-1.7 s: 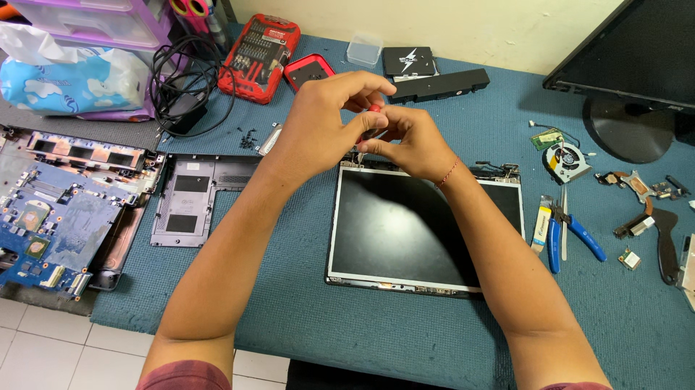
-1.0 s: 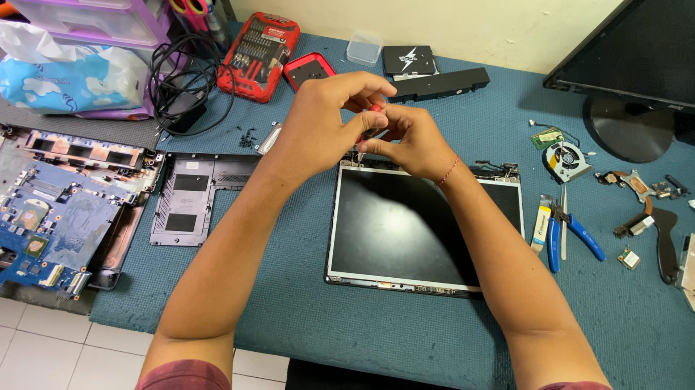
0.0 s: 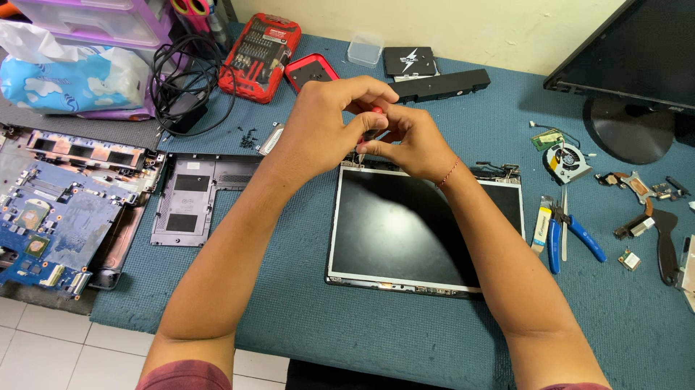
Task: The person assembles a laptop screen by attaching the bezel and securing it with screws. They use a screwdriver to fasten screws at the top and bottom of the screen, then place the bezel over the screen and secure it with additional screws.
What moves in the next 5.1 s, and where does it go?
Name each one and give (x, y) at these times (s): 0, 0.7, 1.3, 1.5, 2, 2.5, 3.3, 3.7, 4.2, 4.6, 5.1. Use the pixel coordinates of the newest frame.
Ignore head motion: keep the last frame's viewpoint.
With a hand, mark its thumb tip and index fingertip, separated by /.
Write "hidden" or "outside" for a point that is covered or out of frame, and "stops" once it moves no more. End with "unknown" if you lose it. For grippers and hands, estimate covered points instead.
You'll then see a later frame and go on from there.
red and black screwdriver: (371, 120) (372, 120) (372, 120) (372, 120) (372, 118) (405, 95) (387, 114) (388, 116) (390, 117) (390, 117) hidden
left hand: (388, 119)/(394, 103) (388, 118)/(395, 102) (389, 118)/(396, 103) (389, 118)/(396, 103) (388, 115)/(394, 100) (379, 118)/(386, 94) (347, 128)/(362, 120) (349, 128)/(361, 118) (430, 156)/(414, 138) (518, 204)/(497, 188) outside
right hand: (356, 150)/(364, 131) (354, 151)/(361, 130) (354, 151)/(362, 130) (353, 151)/(361, 130) (356, 148)/(363, 128) (397, 98)/(400, 90) (410, 110)/(417, 98) (417, 115)/(421, 103) (501, 88)/(491, 103) outside/(678, 254) outside

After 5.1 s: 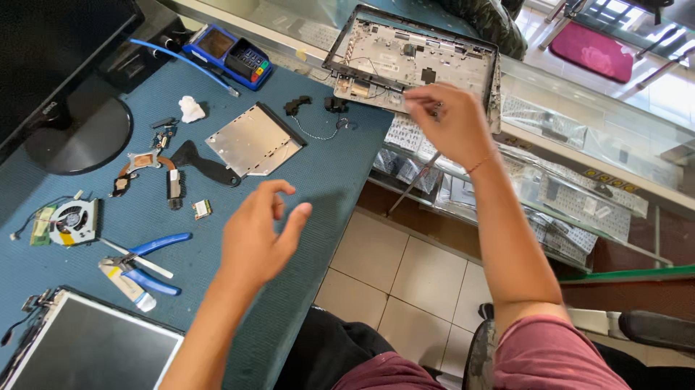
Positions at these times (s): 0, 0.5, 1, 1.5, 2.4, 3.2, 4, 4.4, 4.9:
black screen bezel frame: (415, 56) (415, 56) (404, 29) (376, 12) (324, 50) (314, 66) outside outside outside
left hand: (305, 208)/(289, 194) (360, 155)/(357, 147) (364, 161)/(363, 154) (365, 158)/(349, 125) (336, 144)/(337, 129) (332, 145)/(333, 131) (40, 371)/(30, 337) outside outside
right hand: (410, 109)/(403, 100) (456, 104)/(456, 91) (454, 95)/(453, 82) (453, 111)/(448, 101) (391, 66)/(392, 55) (393, 64)/(399, 70) (166, 110)/(193, 135) outside outside

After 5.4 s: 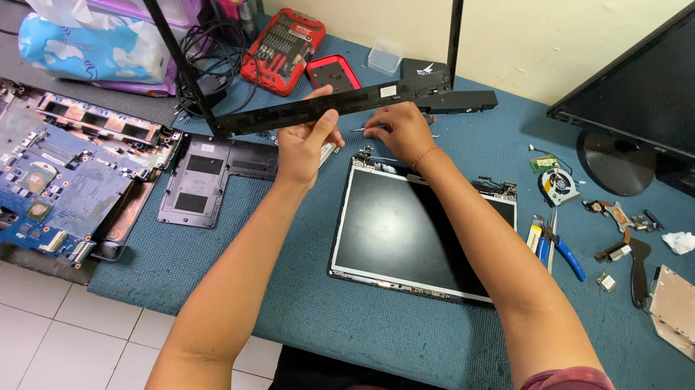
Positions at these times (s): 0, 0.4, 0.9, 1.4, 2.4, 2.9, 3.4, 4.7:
red and black screwdriver: (380, 128) (388, 127) (442, 136) (507, 146) (601, 208) (583, 212) (534, 221) (528, 217)
black screen bezel frame: (315, 38) (322, 41) (328, 38) (345, 40) (452, 222) (449, 221) (428, 245) (430, 239)
left hand: (335, 111)/(329, 88) (340, 115)/(334, 92) (344, 119)/(339, 95) (362, 130)/(360, 106) (376, 153)/(380, 121) (357, 137)/(357, 130) (354, 172)/(352, 165) (359, 166)/(360, 160)
right hand: (362, 131)/(364, 129) (381, 127)/(379, 122) (401, 106)/(410, 117) (488, 140)/(486, 145) (575, 184)/(574, 173) (559, 202)/(565, 177) (515, 221)/(519, 205) (519, 214)/(523, 199)

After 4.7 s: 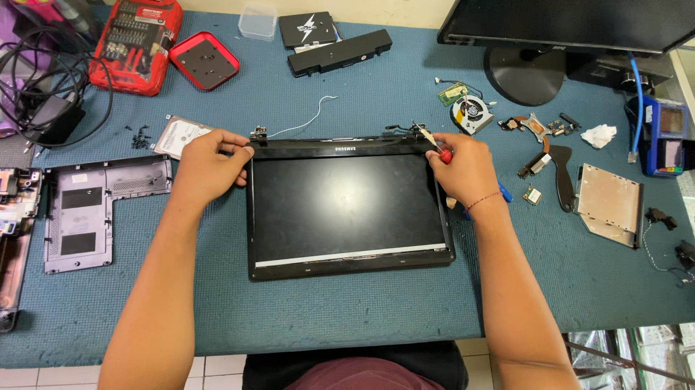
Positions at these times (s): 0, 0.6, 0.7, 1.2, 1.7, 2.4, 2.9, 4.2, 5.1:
red and black screwdriver: (444, 155) (444, 152) (447, 151) (474, 147) (486, 146) (483, 135) (484, 135) (481, 144) (487, 134)
black screen bezel frame: (349, 206) (351, 208) (354, 209) (357, 202) (349, 157) (347, 48) (347, 52) (353, 49) (359, 204)
left hand: (247, 153)/(250, 146) (243, 154)/(248, 148) (245, 155)/(249, 149) (234, 133)/(247, 120) (246, 128)/(249, 119) (242, 124)/(246, 119) (243, 125)/(246, 119) (240, 121)/(251, 122) (249, 138)/(244, 124)
right hand: (433, 155)/(433, 138) (436, 151)/(433, 135) (439, 153)/(434, 135) (460, 154)/(447, 142) (465, 138)/(442, 128) (455, 129)/(446, 123) (455, 130)/(447, 125) (471, 114)/(459, 127) (454, 136)/(451, 121)

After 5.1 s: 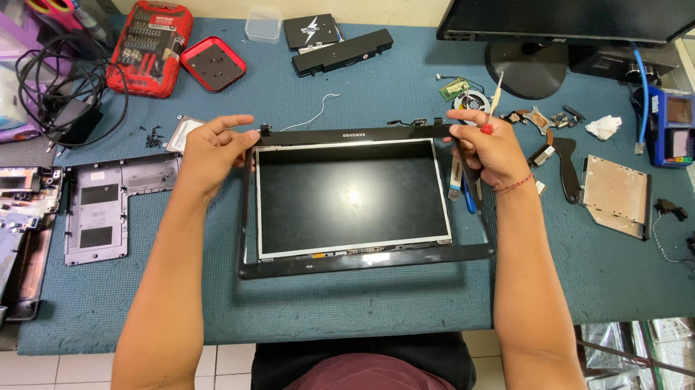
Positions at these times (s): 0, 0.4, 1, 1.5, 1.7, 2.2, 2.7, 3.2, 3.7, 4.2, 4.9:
red and black screwdriver: (486, 127) (472, 136) (462, 137) (454, 136) (452, 137) (461, 136) (451, 141) (451, 140) (446, 141) (450, 134) (453, 131)
left hand: (254, 135)/(250, 122) (258, 149)/(252, 144) (258, 147)/(254, 141) (257, 146)/(253, 140) (258, 144)/(255, 139) (257, 139)/(254, 136) (260, 139)/(255, 136) (258, 142)/(252, 139) (261, 143)/(252, 142) (261, 146)/(255, 142) (263, 150)/(255, 136)
right hand: (454, 129)/(451, 115) (443, 143)/(443, 136) (439, 141)/(437, 136) (438, 135)/(435, 132) (434, 141)/(436, 134) (435, 144)/(441, 126) (434, 146)/(437, 133) (431, 143)/(434, 130) (432, 142)/(433, 140) (435, 141)/(435, 127) (430, 139)/(434, 127)

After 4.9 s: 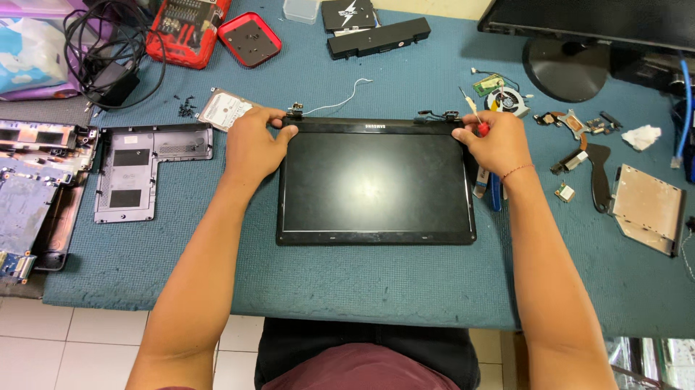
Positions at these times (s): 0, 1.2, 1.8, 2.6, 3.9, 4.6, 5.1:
red and black screwdriver: (482, 128) (477, 141) (480, 140) (481, 141) (348, 102) (332, 121) (325, 117)
black screen bezel frame: (376, 180) (376, 182) (375, 181) (375, 181) (368, 170) (371, 167) (373, 169)
laptop screen panel with lid and hinges: (376, 181) (376, 181) (376, 181) (375, 182) (364, 168) stops
left hand: (291, 129)/(284, 115) (298, 117)/(294, 100) (286, 127)/(284, 101) (291, 131)/(282, 102) (284, 104)/(285, 80) (272, 97)/(286, 89) (284, 103)/(288, 92)
right hand: (458, 135)/(463, 122) (458, 137)/(465, 120) (454, 139)/(465, 127) (465, 139)/(468, 131) (320, 108)/(320, 88) (312, 116)/(314, 96) (309, 115)/(318, 96)

